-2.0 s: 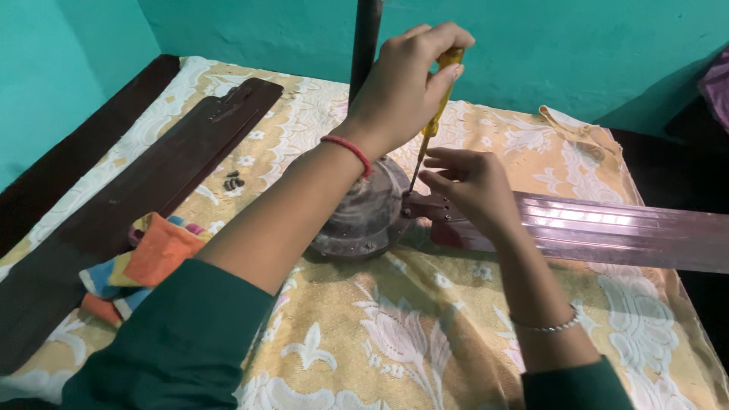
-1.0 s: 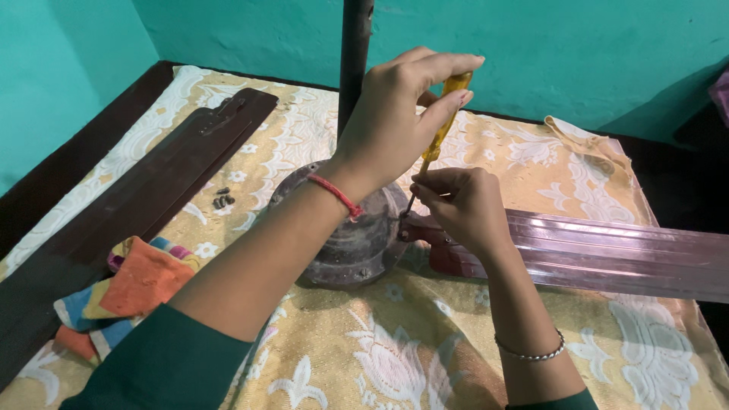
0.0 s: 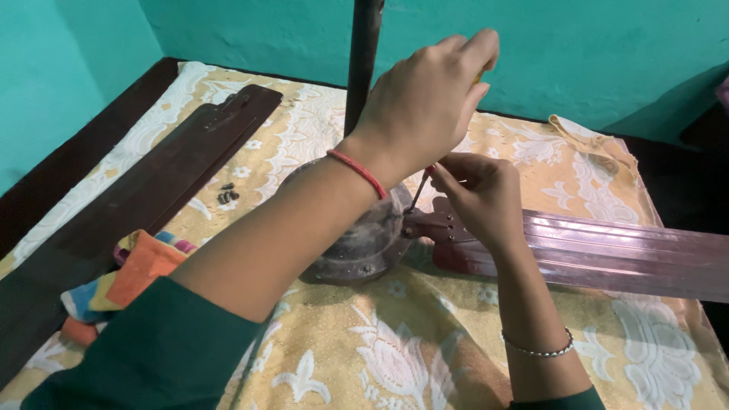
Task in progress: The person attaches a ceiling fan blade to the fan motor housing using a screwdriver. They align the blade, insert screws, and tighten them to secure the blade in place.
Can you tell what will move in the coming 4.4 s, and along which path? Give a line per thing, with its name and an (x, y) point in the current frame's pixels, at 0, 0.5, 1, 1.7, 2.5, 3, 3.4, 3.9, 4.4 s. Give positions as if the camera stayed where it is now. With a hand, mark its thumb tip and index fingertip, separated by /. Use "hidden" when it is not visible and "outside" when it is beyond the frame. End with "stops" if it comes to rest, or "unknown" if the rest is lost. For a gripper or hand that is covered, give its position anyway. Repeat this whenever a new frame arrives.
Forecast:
yellow-handled screwdriver: (427, 173) (436, 145) (419, 186) (411, 198) (457, 116) (461, 106) (462, 108) (460, 108) (458, 115)
left hand: (486, 85)/(479, 63) (494, 99)/(453, 90) (478, 80)/(481, 80) (495, 107)/(483, 67) (494, 87)/(503, 66) (510, 87)/(487, 74) (509, 79)/(495, 75) (508, 85)/(515, 68) (502, 80)/(515, 58)
right hand: (432, 166)/(431, 159) (423, 169)/(423, 165) (428, 170)/(426, 172) (422, 182)/(424, 178) (432, 174)/(431, 182) (430, 170)/(429, 175) (429, 173)/(435, 180) stops

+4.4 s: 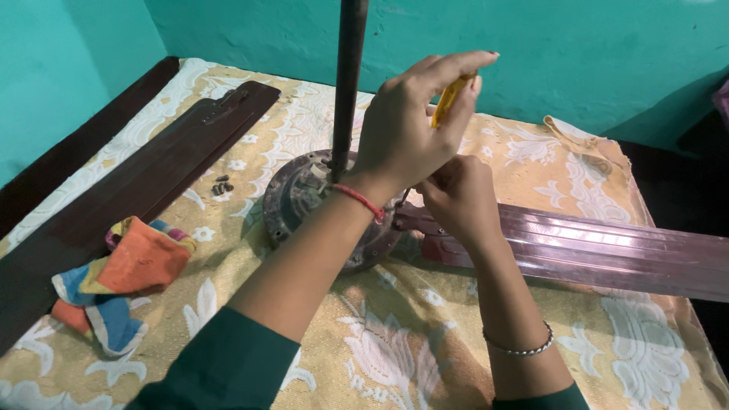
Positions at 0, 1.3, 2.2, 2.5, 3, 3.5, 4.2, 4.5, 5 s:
yellow-handled screwdriver: (442, 114) (444, 107) (443, 99) (439, 113) (447, 109) (450, 110) (420, 144) stops
left hand: (479, 78)/(492, 57) (478, 90)/(491, 58) (474, 93)/(458, 68) (482, 83)/(466, 70) (486, 79)/(468, 69) (482, 94)/(472, 72) (464, 76)/(457, 60) (471, 86)/(449, 72) (469, 83)/(452, 65)
right hand: (414, 175)/(424, 181) (413, 176)/(428, 187) (411, 175)/(419, 176) (416, 181)/(424, 181) (412, 181)/(422, 183) (417, 182)/(422, 181) (404, 172)/(409, 171) (406, 163)/(410, 162) (406, 163)/(408, 162)

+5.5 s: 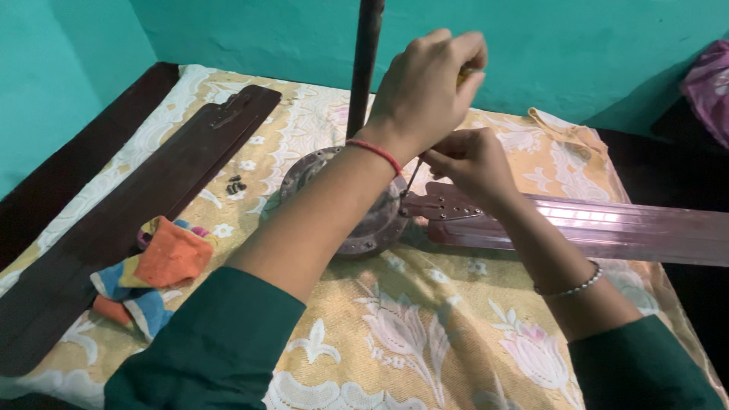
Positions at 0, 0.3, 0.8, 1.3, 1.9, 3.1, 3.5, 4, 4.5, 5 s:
yellow-handled screwdriver: (426, 153) (434, 140) (429, 133) (436, 136) (432, 134) (450, 86) (446, 87) (441, 90) (450, 98) (448, 102)
left hand: (480, 75)/(469, 68) (480, 70)/(479, 66) (474, 74)/(466, 65) (487, 80)/(473, 65) (472, 79)/(464, 61) (474, 81)/(471, 60) (475, 81)/(474, 59) (470, 82)/(463, 62) (473, 88)/(478, 59) (477, 82)/(482, 50)
right hand: (424, 153)/(423, 154) (424, 152)/(423, 154) (417, 154)/(419, 159) (418, 157)/(415, 156) (423, 156)/(417, 151) (421, 154)/(415, 158) (419, 155)/(416, 162) (423, 154)/(418, 156) (422, 162)/(420, 170) (426, 156)/(426, 158)

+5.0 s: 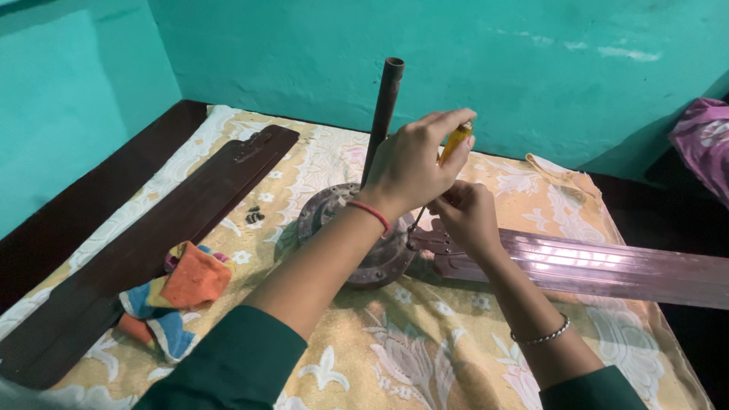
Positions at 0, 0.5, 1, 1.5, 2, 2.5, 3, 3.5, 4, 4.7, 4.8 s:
yellow-handled screwdriver: (449, 150) (455, 144) (445, 138) (447, 143) (462, 154) (460, 161) (443, 168) (435, 149) (405, 152) (393, 166) (386, 165)
left hand: (473, 137)/(477, 112) (480, 138)/(464, 122) (473, 129)/(455, 115) (472, 139)/(456, 121) (488, 150)/(481, 124) (467, 169)/(475, 124) (457, 167)/(461, 130) (453, 150)/(445, 115) (418, 150)/(406, 121) (411, 155)/(399, 138) (408, 150)/(393, 135)
right hand: (429, 196)/(429, 197) (427, 197)/(426, 203) (426, 200)/(425, 195) (429, 198)/(430, 195) (437, 203)/(432, 207) (436, 210)/(433, 211) (424, 208)/(423, 205) (438, 223)/(436, 213) (415, 227)/(404, 212) (418, 222)/(414, 209) (409, 224)/(406, 211)

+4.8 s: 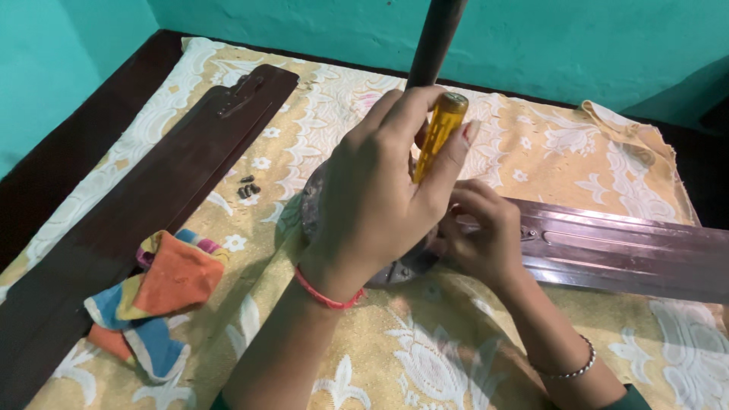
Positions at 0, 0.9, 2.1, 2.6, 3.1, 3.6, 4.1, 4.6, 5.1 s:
yellow-handled screwdriver: (432, 150) (289, 139) (164, 216) (174, 206) (172, 206) (175, 206) (174, 208) (184, 201) (185, 202)
small dark metal screw: hidden (398, 220) (244, 170) hidden hidden hidden hidden hidden hidden
left hand: (470, 127)/(443, 100) (318, 136)/(297, 95) (117, 130)/(148, 151) (131, 133)/(157, 153) (128, 128)/(150, 146) (131, 130)/(155, 145) (114, 135)/(145, 140) (163, 142)/(162, 149) (172, 149)/(168, 154)
right hand: (442, 212)/(439, 196) (411, 227)/(404, 215) (245, 174)/(240, 164) (260, 190)/(247, 161) (258, 205)/(246, 158) (260, 198)/(247, 151) (231, 184)/(245, 157) (245, 223)/(223, 176) (242, 210)/(233, 200)

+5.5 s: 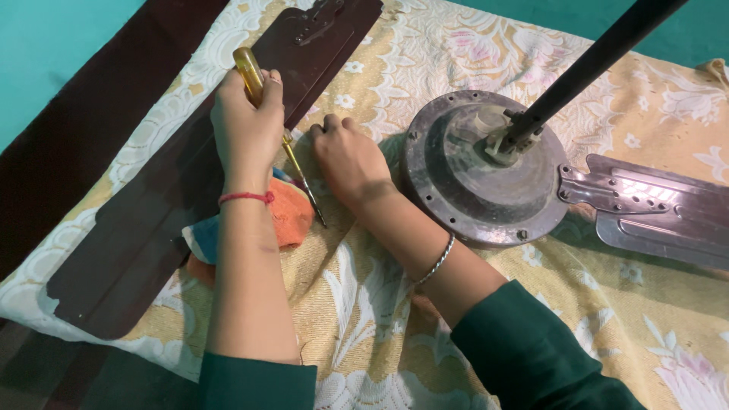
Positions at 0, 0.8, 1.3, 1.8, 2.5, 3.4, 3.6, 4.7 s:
yellow-handled screwdriver: (285, 137) (290, 126) (309, 113) (432, 127) (463, 144) outside outside outside
left hand: (275, 71)/(267, 80) (270, 61)/(271, 83) (272, 58)/(287, 69) (391, 90)/(397, 93) (448, 110)/(438, 110) outside outside outside
right hand: (331, 153)/(322, 136) (353, 172)/(334, 134) (513, 203)/(517, 169) (567, 230)/(581, 189) (614, 231)/(624, 202) (632, 239)/(658, 184) (618, 234)/(647, 179) (594, 239)/(603, 217)

